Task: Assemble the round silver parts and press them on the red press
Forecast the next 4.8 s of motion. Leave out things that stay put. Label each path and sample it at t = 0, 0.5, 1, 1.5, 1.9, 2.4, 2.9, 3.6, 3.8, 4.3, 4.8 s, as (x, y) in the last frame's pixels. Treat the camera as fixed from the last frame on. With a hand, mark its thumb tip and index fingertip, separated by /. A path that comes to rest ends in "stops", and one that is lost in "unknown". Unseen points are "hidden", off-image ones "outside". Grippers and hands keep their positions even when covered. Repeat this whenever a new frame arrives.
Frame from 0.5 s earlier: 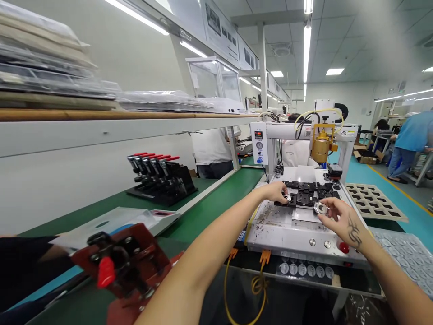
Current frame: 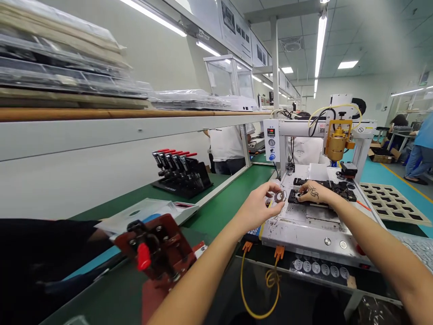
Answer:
round silver watch case: (300, 194) (258, 186) stops
round silver watch case: (279, 197) (266, 236) (334, 286) outside (378, 321) (392, 316) (326, 296) (283, 281) (284, 282) stops
thin silver case-back disc: hidden hidden hidden hidden (401, 315) outside (364, 307) (310, 288) (298, 289) stops
left hand: (175, 207)/(174, 197) (173, 245)/(172, 225) (208, 284)/(210, 267) (226, 315)/(230, 296) (226, 308)/(230, 294) (232, 297)/(234, 284) (219, 300)/(211, 280) (196, 294)/(201, 282) (197, 298)/(202, 283) (200, 301)/(205, 286) (199, 311)/(197, 279)
right hand: (190, 201)/(194, 199) (226, 201)/(223, 197) (253, 270)/(253, 271) (244, 288)/(236, 280) (239, 287)/(233, 282) (264, 296)/(261, 295) (230, 284)/(234, 293) (214, 292)/(221, 308) (208, 297)/(214, 311) (207, 298)/(214, 312) (204, 308)/(198, 301)

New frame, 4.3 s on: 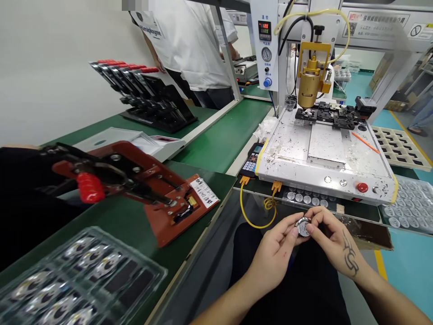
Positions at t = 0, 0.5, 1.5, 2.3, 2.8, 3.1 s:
round silver watch case: (304, 227) (301, 228) (257, 179) (207, 150) (194, 144) (184, 148)
round silver watch case: hidden hidden hidden (185, 157) (180, 154) (163, 163)
thin silver case-back disc: (304, 228) (302, 227) (257, 178) (207, 150) (194, 144) (184, 148)
left hand: (196, 231)/(200, 218) (193, 235)/(192, 212) (105, 204)/(115, 202) outside (78, 219)/(75, 216) (47, 240)/(48, 234)
right hand: (201, 227)/(206, 236) (196, 233)/(192, 228) (176, 226)/(168, 209) (112, 208)/(110, 200) (93, 207)/(94, 200) (82, 216)/(79, 210)

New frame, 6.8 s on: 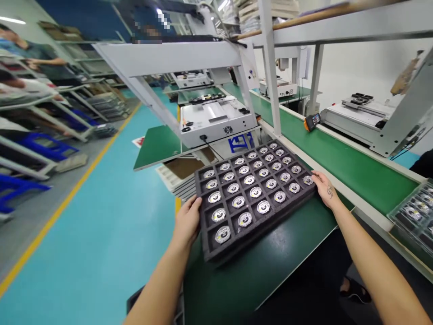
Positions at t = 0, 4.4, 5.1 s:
left hand: (98, 202)/(100, 196) outside unknown
right hand: (205, 179)/(203, 176) outside unknown

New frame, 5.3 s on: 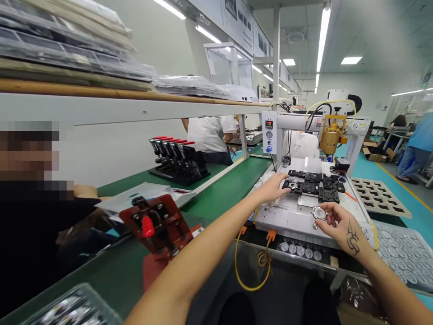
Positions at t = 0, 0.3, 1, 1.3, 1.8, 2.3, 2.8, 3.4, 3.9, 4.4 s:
round silver watch case: (295, 185) (289, 184) (249, 175) (250, 185) (301, 260) (336, 300) (334, 295) (306, 286) (287, 275) (283, 274)
round silver watch case: (319, 213) (318, 197) (269, 179) (275, 182) (231, 180) stops
thin silver case-back disc: hidden hidden hidden hidden hidden (345, 285) (360, 306) (327, 284) (308, 281) (305, 280)
left hand: (182, 195)/(184, 184) (186, 195)/(186, 190) (169, 190)/(169, 180) (167, 197)/(165, 183) (188, 250)/(189, 237) (203, 287)/(209, 272) (204, 281)/(209, 267) (203, 284)/(198, 266) (187, 271)/(193, 266) (183, 272)/(190, 266)
right hand: (210, 224)/(212, 213) (221, 216)/(223, 207) (184, 193)/(187, 193) (185, 189)/(186, 186) (255, 240)/(264, 242) (215, 265)/(210, 259) (225, 283)/(220, 283) (216, 271)/(215, 270) (210, 276)/(215, 290) (208, 277)/(214, 293)

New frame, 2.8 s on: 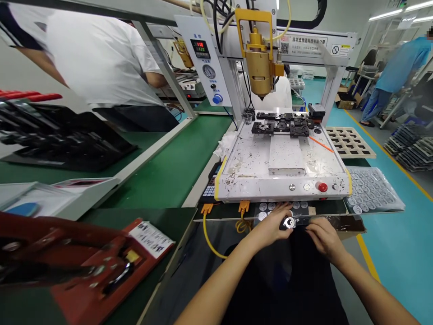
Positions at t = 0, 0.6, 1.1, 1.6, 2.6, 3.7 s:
round silver watch case: (289, 222) (275, 226) (261, 222) (257, 222) (259, 221) (233, 206)
thin silver case-back disc: (306, 226) (292, 221) (277, 221) (274, 221) (258, 222) (232, 206)
left hand: (184, 234)/(187, 222) (183, 251)/(176, 231) (163, 248)/(170, 234) (159, 250)/(167, 236) (165, 257)/(173, 237) (144, 260)/(145, 260)
right hand: (202, 232)/(198, 233) (194, 232)/(194, 228) (189, 240)/(195, 247) (188, 240)/(194, 250) (173, 248)/(181, 256) (147, 268)/(136, 247)

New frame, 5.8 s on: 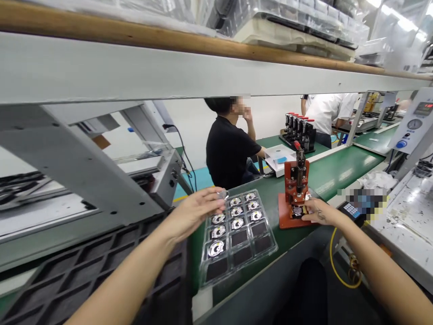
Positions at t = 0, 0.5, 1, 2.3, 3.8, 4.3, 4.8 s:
round silver watch case: (298, 211) (255, 197) (255, 197) hidden hidden hidden hidden
round silver watch case: (222, 194) (187, 183) hidden hidden hidden hidden hidden
thin silver case-back disc: (222, 193) (187, 183) hidden hidden hidden hidden hidden
thin silver case-back disc: (298, 210) (255, 196) (255, 196) hidden hidden hidden hidden
red-handled press lever: (298, 146) (267, 142) (209, 209) stops
left hand: (122, 204)/(120, 196) (68, 215)/(63, 217) (105, 236)/(106, 233) (326, 289)/(345, 298) (336, 207)/(333, 187) (320, 273)/(321, 256) outside
right hand: (196, 218)/(197, 215) (206, 153)/(198, 152) (219, 225)/(213, 206) (317, 295)/(311, 266) (327, 211)/(334, 214) outside outside/(341, 324)

